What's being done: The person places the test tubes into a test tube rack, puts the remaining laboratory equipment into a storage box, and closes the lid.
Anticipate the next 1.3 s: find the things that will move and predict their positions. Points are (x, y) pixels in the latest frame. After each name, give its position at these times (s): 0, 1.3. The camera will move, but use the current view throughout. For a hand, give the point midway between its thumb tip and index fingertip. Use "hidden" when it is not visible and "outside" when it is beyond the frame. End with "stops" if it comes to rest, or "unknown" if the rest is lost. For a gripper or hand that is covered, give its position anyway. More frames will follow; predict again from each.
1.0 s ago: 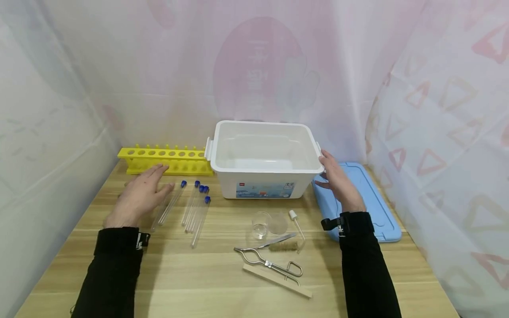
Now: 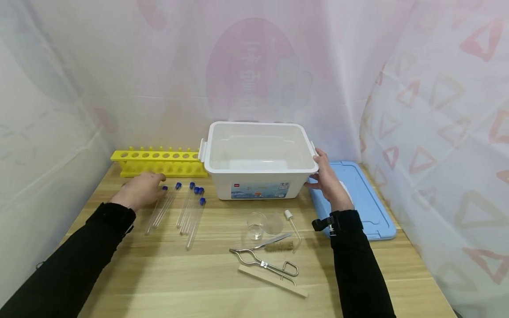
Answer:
clear test tube with blue cap: (156, 211) (148, 183)
left hand: (159, 186) (152, 160)

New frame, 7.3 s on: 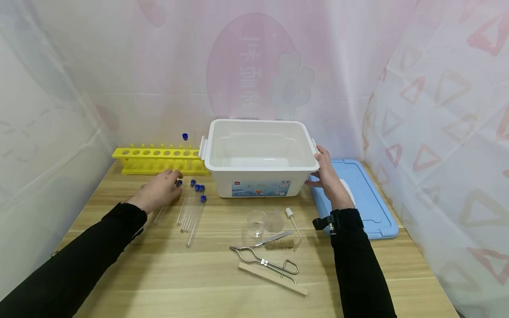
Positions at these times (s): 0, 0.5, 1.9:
clear test tube with blue cap: (166, 205) (166, 202) (166, 157)
left hand: (175, 184) (175, 182) (166, 136)

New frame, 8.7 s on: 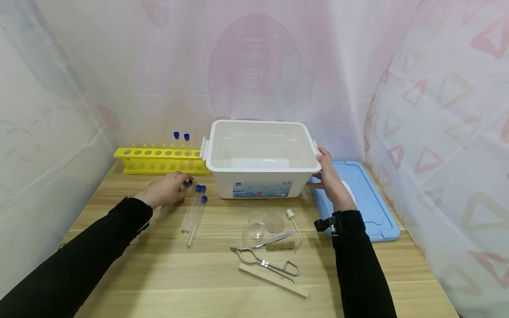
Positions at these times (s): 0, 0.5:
clear test tube with blue cap: (174, 201) (173, 185)
left hand: (185, 186) (179, 171)

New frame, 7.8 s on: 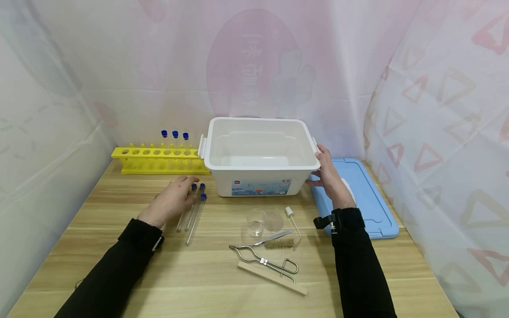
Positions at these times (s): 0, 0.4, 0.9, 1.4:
clear test tube with blue cap: (186, 209) (179, 209) (175, 211) (170, 198)
left hand: (191, 188) (189, 190) (184, 193) (178, 180)

